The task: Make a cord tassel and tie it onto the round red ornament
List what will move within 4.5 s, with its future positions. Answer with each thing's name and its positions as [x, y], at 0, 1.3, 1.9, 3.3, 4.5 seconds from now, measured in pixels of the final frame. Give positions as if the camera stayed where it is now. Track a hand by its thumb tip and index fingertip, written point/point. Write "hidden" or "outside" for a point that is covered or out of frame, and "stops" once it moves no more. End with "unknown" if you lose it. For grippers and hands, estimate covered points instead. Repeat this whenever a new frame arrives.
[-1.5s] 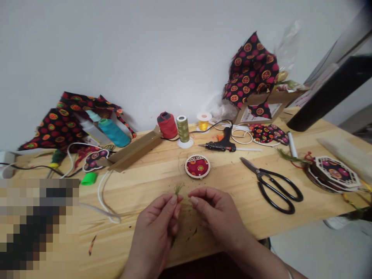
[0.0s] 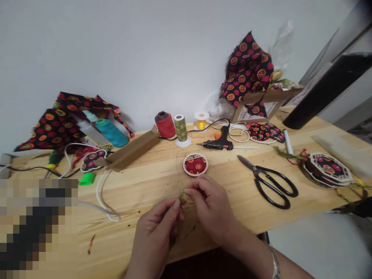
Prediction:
green thread bundle (tassel): [181, 198] [181, 204] [182, 188] [179, 218] [182, 218]
left hand: [179, 203]/[181, 214] [182, 207]/[185, 207] [173, 201]/[179, 187] [179, 204]/[180, 200] [186, 183]/[187, 183]
right hand: [190, 189]/[189, 197] [182, 200]/[182, 205] [194, 169]/[195, 177] [190, 274]/[187, 274] [179, 267]/[183, 278]

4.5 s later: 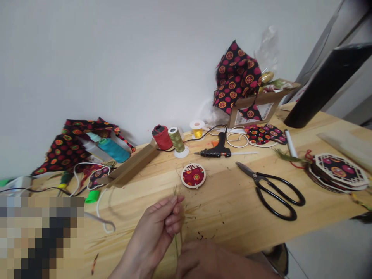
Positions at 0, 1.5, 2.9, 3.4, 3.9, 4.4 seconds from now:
green thread bundle (tassel): [179, 235] [167, 255] [160, 262] [160, 263] [155, 258] [158, 262]
black scissors: [267, 188] [264, 186] [191, 214] [192, 214] [203, 239] [238, 222]
left hand: [182, 198]/[184, 197] [169, 203]/[172, 205] [162, 207]/[166, 213] [162, 207]/[166, 212] [151, 205]/[156, 205] [156, 206]/[160, 209]
right hand: outside [277, 197]/[269, 186] [182, 202]/[189, 235] [181, 205]/[190, 234] [203, 271]/[219, 261] [245, 233]/[247, 232]

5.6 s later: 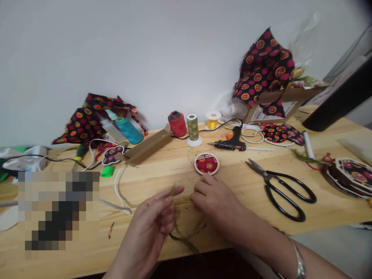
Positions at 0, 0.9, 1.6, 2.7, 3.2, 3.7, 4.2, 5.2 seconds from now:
green thread bundle (tassel): [178, 238] [183, 220] [200, 210] [199, 213] [199, 215] [200, 219] [201, 217] [202, 223]
left hand: [174, 195]/[181, 190] [178, 177]/[184, 179] [202, 171]/[206, 183] [201, 173]/[204, 182] [202, 177]/[204, 190] [204, 183]/[210, 187] [209, 185]/[211, 190] [205, 181]/[210, 188]
right hand: [197, 203]/[197, 206] [190, 185]/[193, 189] [203, 168]/[204, 174] [209, 159]/[201, 163] [201, 176]/[196, 171] [201, 172]/[210, 185] [202, 170]/[208, 183] [201, 174]/[208, 187]

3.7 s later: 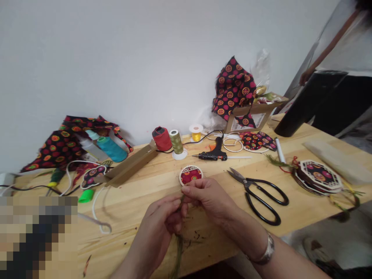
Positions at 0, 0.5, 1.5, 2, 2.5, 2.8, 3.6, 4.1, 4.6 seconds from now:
green thread bundle (tassel): [179, 239] [182, 236] [181, 242] [180, 245] [176, 242] [176, 242] [175, 243] [174, 243] [176, 245]
left hand: [184, 200]/[190, 203] [189, 200]/[191, 206] [186, 198]/[191, 204] [187, 202]/[192, 211] [181, 199]/[186, 204] [182, 202]/[186, 211] [184, 202]/[188, 208] [180, 201]/[185, 206] [181, 203]/[186, 213]
right hand: [180, 189]/[190, 201] [183, 186]/[189, 198] [180, 192]/[188, 203] [181, 196]/[191, 207] [191, 189]/[191, 191] [183, 198]/[183, 201] [186, 191]/[189, 199] [190, 193]/[188, 197] [185, 201]/[183, 208]

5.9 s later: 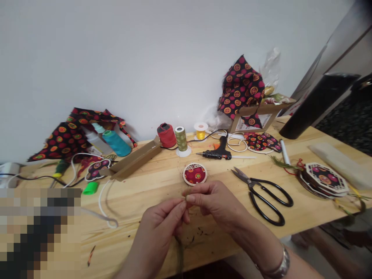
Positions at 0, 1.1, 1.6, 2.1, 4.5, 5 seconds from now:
green thread bundle (tassel): [178, 240] [185, 202] [185, 203] [188, 207] [183, 191] [178, 186]
left hand: [187, 204]/[191, 220] [186, 207]/[189, 213] [191, 205]/[193, 208] [190, 180]/[188, 184] [178, 163]/[179, 164] [173, 155]/[173, 159]
right hand: [186, 200]/[183, 201] [194, 170]/[196, 178] [202, 225]/[193, 237] [194, 231]/[195, 237] unknown

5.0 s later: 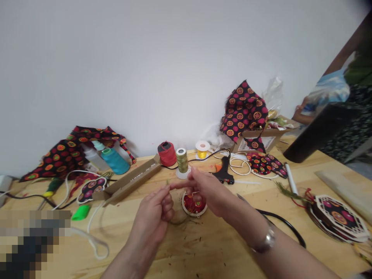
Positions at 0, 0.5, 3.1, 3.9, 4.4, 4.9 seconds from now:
green thread bundle (tassel): [177, 222] [171, 215] outside outside outside outside
black scissors: [272, 219] [272, 219] outside outside outside [280, 239]
left hand: [173, 183]/[174, 186] [168, 174]/[169, 176] outside outside [147, 261]/[148, 260] [158, 263]/[163, 271]
right hand: [189, 163]/[189, 180] [181, 135]/[174, 152] outside outside outside [280, 247]/[284, 253]

